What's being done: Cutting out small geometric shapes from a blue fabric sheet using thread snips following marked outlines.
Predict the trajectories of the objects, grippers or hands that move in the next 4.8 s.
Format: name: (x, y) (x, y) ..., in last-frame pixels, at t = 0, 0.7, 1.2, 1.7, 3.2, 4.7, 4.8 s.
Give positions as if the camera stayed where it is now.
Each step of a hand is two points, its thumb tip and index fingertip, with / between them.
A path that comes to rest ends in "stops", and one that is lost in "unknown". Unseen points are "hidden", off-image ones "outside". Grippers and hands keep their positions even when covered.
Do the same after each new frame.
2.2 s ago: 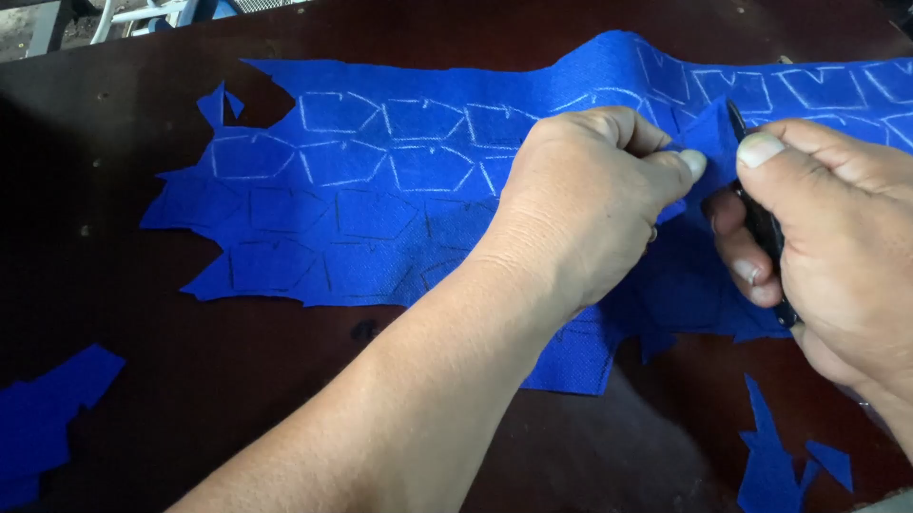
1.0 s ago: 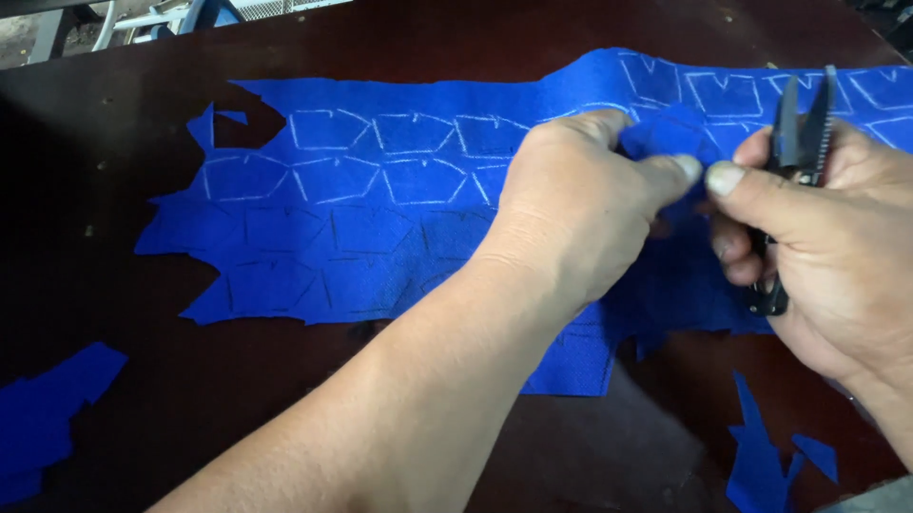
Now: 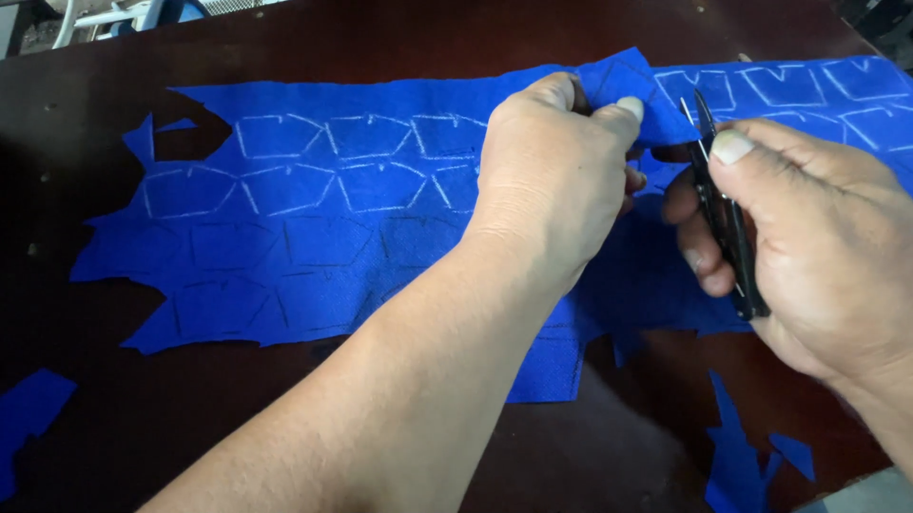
small blue fabric piece: (638, 97) (618, 81) (618, 86) (617, 88) (638, 98) (649, 86) (648, 86)
left hand: (629, 102)/(624, 138) (636, 101)/(598, 129) (637, 107)/(599, 137) (638, 109)/(592, 141) (653, 116)/(634, 130) (637, 116)/(634, 126) (636, 117)/(638, 124)
right hand: (716, 146)/(682, 195) (706, 146)/(691, 200) (691, 145)/(682, 207) (691, 145)/(679, 198) (695, 143)/(688, 189) (685, 149)/(672, 209) (684, 150)/(675, 207)

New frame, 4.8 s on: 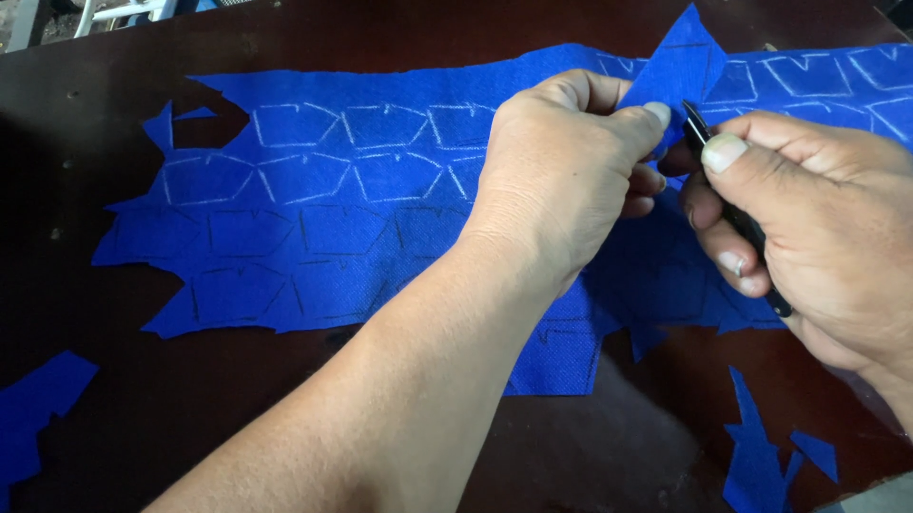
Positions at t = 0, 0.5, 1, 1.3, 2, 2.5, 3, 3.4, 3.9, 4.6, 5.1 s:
black thread snips: (738, 215) (737, 216) (761, 168) (765, 209) (744, 205) (736, 214) (739, 214) (779, 197) (777, 189) (750, 208) (743, 216)
small blue fabric piece: (676, 76) (674, 77) (709, 95) (677, 119) (665, 104) (674, 111) (686, 113) (706, 151) (692, 130) (670, 104) (681, 105)
left hand: (663, 108)/(664, 115) (663, 107)/(660, 115) (704, 122)/(661, 142) (672, 100)/(634, 131) (673, 110)/(668, 115) (690, 112)/(662, 136) (709, 118)/(680, 143) (682, 157)/(712, 135) (677, 111)/(653, 130) (659, 98)/(657, 120) (675, 95)/(658, 124)
right hand: (710, 144)/(698, 202) (706, 143)/(698, 196) (691, 170)/(716, 153) (735, 142)/(724, 160) (739, 135)/(697, 189) (726, 134)/(696, 172) (724, 134)/(697, 171) (746, 128)/(734, 109) (786, 113)/(726, 129) (748, 139)/(694, 160) (729, 144)/(697, 189)

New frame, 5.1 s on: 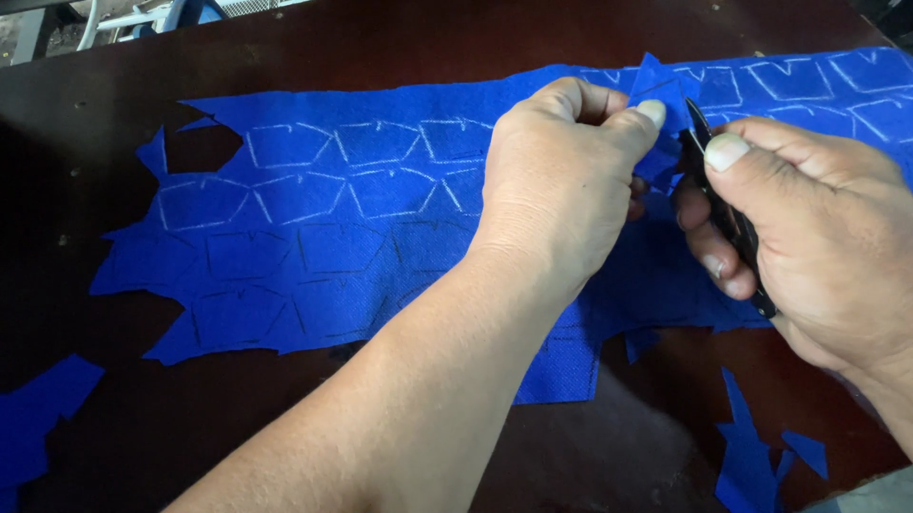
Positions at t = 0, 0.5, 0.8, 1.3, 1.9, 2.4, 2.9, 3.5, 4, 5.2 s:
black thread snips: (728, 215) (729, 216) (729, 217) (729, 217) (731, 216) (735, 213) (766, 163) (739, 203) (739, 203) (736, 211)
small blue fabric piece: (662, 111) (667, 110) (670, 112) (672, 114) (684, 135) (687, 135) (685, 157) (658, 89) (652, 88) (665, 107)
left hand: (656, 101)/(641, 130) (660, 98)/(641, 137) (665, 100)/(648, 133) (667, 102)/(653, 141) (686, 114)/(655, 147) (693, 124)/(664, 148) (670, 177)/(705, 151) (631, 86)/(626, 118) (616, 84)/(615, 117) (644, 102)/(642, 132)
right hand: (710, 146)/(682, 191) (709, 142)/(692, 199) (710, 141)/(695, 191) (709, 142)/(696, 190) (711, 137)/(714, 192) (714, 140)/(714, 191) (705, 154)/(712, 124) (738, 136)/(669, 145) (741, 126)/(670, 153) (723, 132)/(671, 168)

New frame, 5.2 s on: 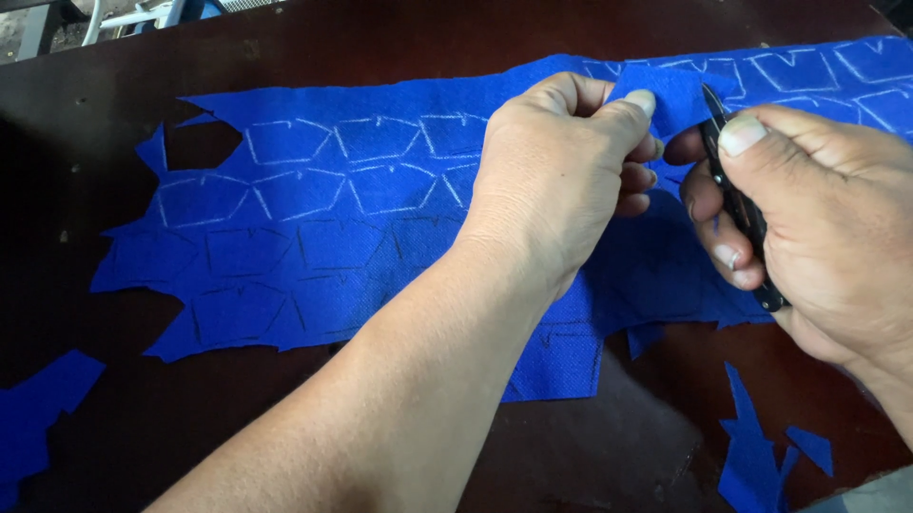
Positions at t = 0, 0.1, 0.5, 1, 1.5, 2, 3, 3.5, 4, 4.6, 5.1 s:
black thread snips: (740, 204) (741, 203) (741, 201) (761, 183) (765, 186) (773, 167) (612, 160) (502, 188) (604, 151) (658, 224) (658, 219)
small blue fabric piece: (668, 98) (669, 100) (676, 106) (647, 81) (669, 79) (637, 92) (183, 278) (5, 433) outside stops
large blue fabric sheet with marked outlines: (435, 218) (435, 218) (435, 218) (435, 218) (435, 218) (435, 218) (435, 218) (435, 218) (435, 218) (490, 211) (485, 213)
left hand: (647, 94)/(644, 125) (648, 96)/(644, 124) (657, 102)/(651, 129) (629, 78)/(627, 109) (639, 83)/(642, 108) (610, 100)/(604, 66) (177, 273)/(161, 247) outside (470, 381)/(418, 330) (360, 246)/(320, 254) (305, 264)/(252, 266)
right hand: (727, 124)/(674, 162) (731, 123)/(675, 163) (725, 122)/(713, 194) (771, 110)/(703, 135) (742, 112)/(710, 120) (722, 144)/(716, 123) (580, 178)/(574, 145) (472, 212)/(479, 178) (563, 173)/(542, 159) (606, 238)/(601, 193) (608, 234)/(602, 190)

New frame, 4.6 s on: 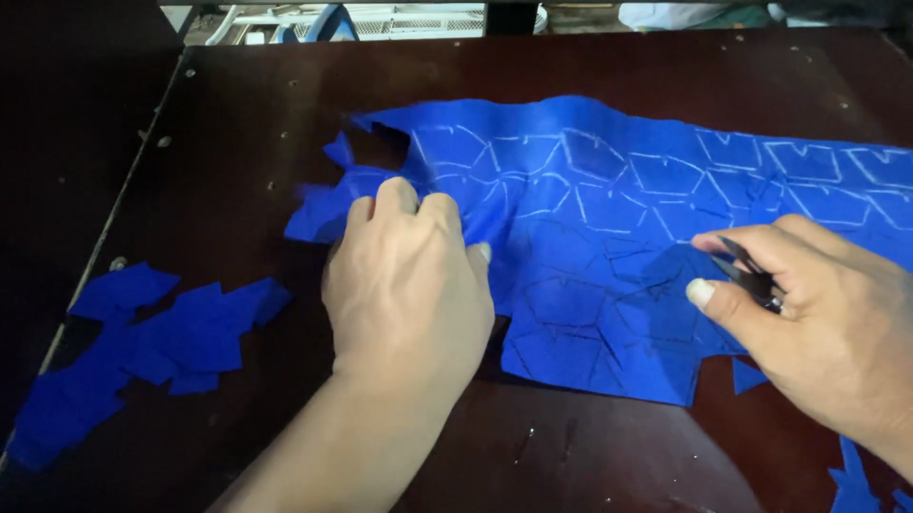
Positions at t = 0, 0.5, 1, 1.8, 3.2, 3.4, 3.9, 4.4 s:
black thread snips: (753, 279) (754, 276) (749, 272) (735, 266) (742, 270) (747, 275) (783, 364) (732, 380)
large blue fabric sheet with marked outlines: (592, 242) (591, 242) (590, 242) (591, 236) (606, 232) (607, 228) (606, 221) (591, 221)
left hand: (481, 249)/(446, 250) (435, 256)/(390, 249) (435, 251)/(406, 252) (612, 337)/(530, 334) (539, 215)/(562, 253) (574, 269)/(559, 286) (576, 245)/(577, 263) (571, 253)/(548, 248)
right hand: (701, 284)/(700, 244) (704, 280)/(700, 242) (706, 276)/(704, 240) (702, 272)/(702, 247) (708, 279)/(712, 254) (710, 286)/(704, 255) (745, 287)/(676, 273) (704, 308)/(629, 303)

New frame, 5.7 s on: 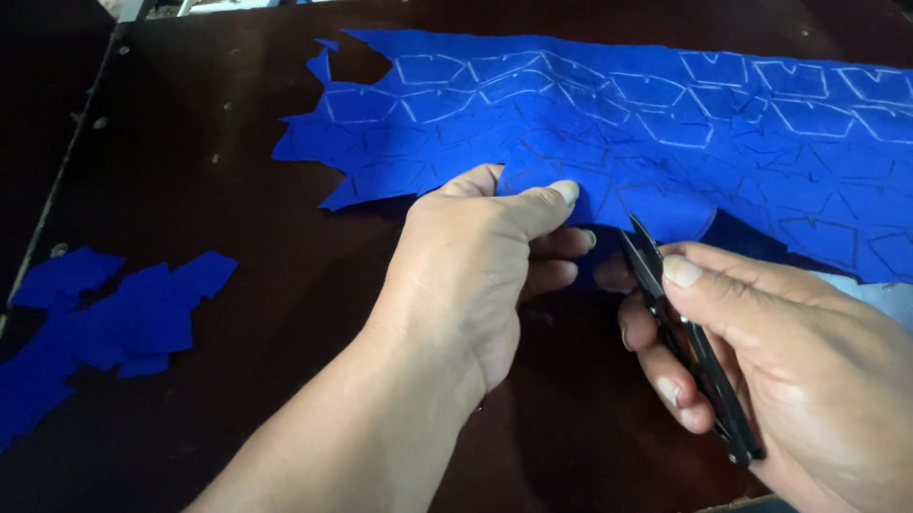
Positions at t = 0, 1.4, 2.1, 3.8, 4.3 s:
black thread snips: (693, 342) (682, 325) (693, 301) hidden (767, 183)
left hand: (574, 185)/(493, 174) (599, 151)/(577, 167) (606, 159)/(537, 158) (578, 154)/(551, 157) (581, 198)/(552, 179)
right hand: (671, 240)/(622, 267) (684, 249)/(636, 275) (697, 227)/(647, 254) unknown

